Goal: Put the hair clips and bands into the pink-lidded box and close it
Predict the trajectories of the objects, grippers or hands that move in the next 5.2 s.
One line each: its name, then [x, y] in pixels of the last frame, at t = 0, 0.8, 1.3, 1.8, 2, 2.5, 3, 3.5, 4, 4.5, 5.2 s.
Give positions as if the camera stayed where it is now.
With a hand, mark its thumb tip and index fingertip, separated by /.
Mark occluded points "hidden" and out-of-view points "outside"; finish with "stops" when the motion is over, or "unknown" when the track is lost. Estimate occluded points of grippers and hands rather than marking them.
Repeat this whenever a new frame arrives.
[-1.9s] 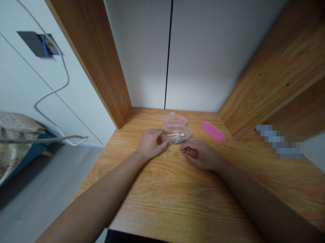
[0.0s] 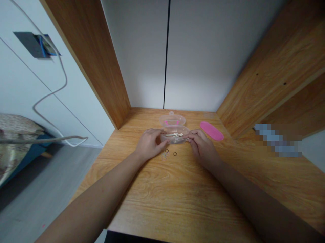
small pale hair band: [186, 140] [179, 151] [180, 151] [181, 152] [180, 155] [182, 154] [181, 155] [181, 156] [183, 156] [182, 157] [184, 153]
right hand: [189, 139]/[183, 138] [182, 152]/[178, 151] [184, 152]/[178, 152] [186, 153]/[179, 154] [182, 156]/[181, 154] [185, 155]/[183, 155] [184, 157]/[183, 157] [185, 158]/[182, 158] [185, 155]/[184, 156] [183, 158]/[184, 159] [186, 151]/[186, 152]

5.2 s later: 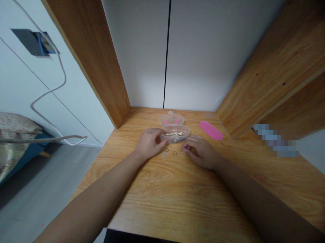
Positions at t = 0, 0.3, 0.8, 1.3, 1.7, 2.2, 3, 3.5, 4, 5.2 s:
pink oval tray insert: [211, 130] [208, 128] [203, 126] [182, 130] [179, 132] [176, 133] stops
left hand: [167, 141]/[167, 134] [168, 141]/[167, 135] [168, 141]/[167, 135] [169, 143]/[168, 126] [170, 142]/[168, 129] [169, 143]/[167, 128] [170, 143]/[168, 127] [170, 142]/[169, 127] [169, 142]/[168, 127] [169, 140]/[171, 127]
right hand: [186, 150]/[185, 152] [203, 132]/[205, 128] [207, 129]/[207, 129] [189, 138]/[188, 136] [187, 140]/[184, 138] [184, 143]/[179, 137] [184, 143]/[177, 137] stops

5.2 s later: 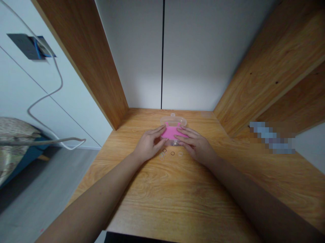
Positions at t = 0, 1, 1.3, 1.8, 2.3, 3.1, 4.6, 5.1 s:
right hand: [183, 142]/[174, 136] [181, 143]/[174, 136] [180, 144]/[173, 135] [182, 143]/[173, 136] [179, 143]/[172, 134] [179, 143]/[171, 134] [186, 150]/[181, 148] [183, 154]/[182, 153]

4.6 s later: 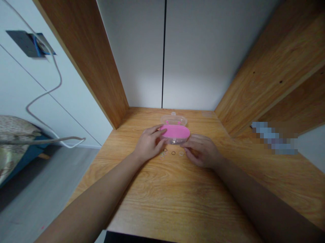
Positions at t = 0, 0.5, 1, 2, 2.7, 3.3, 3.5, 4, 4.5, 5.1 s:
small pale hair band: [181, 154] [181, 153] [180, 151] [189, 133] [190, 134] [189, 134] [189, 134] [189, 135] [189, 135] hidden
right hand: [187, 150]/[182, 148] [184, 154]/[183, 153] [183, 150]/[182, 152] [191, 133]/[190, 132] [191, 135]/[192, 134] [191, 134]/[191, 134] [193, 133]/[190, 132] [195, 140]/[187, 133] [194, 142]/[185, 134] [194, 143]/[186, 135]

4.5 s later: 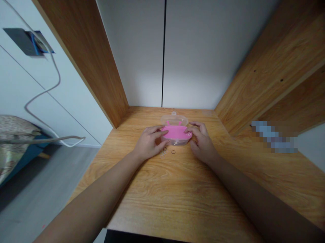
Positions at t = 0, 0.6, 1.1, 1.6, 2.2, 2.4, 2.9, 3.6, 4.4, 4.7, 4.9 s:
left hand: [167, 142]/[168, 132] [167, 141]/[169, 132] [167, 141]/[169, 132] [167, 141]/[168, 132] [167, 141]/[168, 130] [166, 141]/[166, 127] [165, 152]/[168, 149] [165, 152]/[166, 152] [163, 159]/[165, 159] [163, 160]/[165, 161] [165, 157]/[166, 158]
right hand: [194, 141]/[185, 133] [194, 142]/[186, 134] [194, 142]/[187, 135] [186, 143]/[183, 131] [181, 143]/[180, 130] [182, 141]/[182, 129] stops

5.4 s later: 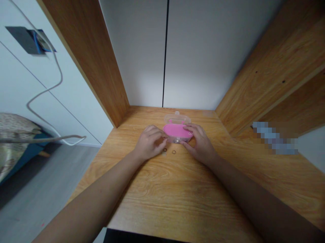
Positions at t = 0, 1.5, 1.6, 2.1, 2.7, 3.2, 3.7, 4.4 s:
left hand: [167, 140]/[168, 139] [160, 135]/[166, 134] [159, 134]/[165, 134] [155, 135]/[164, 133] [166, 141]/[169, 127] [169, 141]/[169, 129] stops
right hand: [183, 141]/[183, 128] [180, 145]/[180, 132] [180, 145]/[180, 132] [180, 145]/[180, 131] [180, 144]/[182, 128] [182, 142]/[183, 132] [184, 141]/[185, 134] [185, 141]/[186, 135]

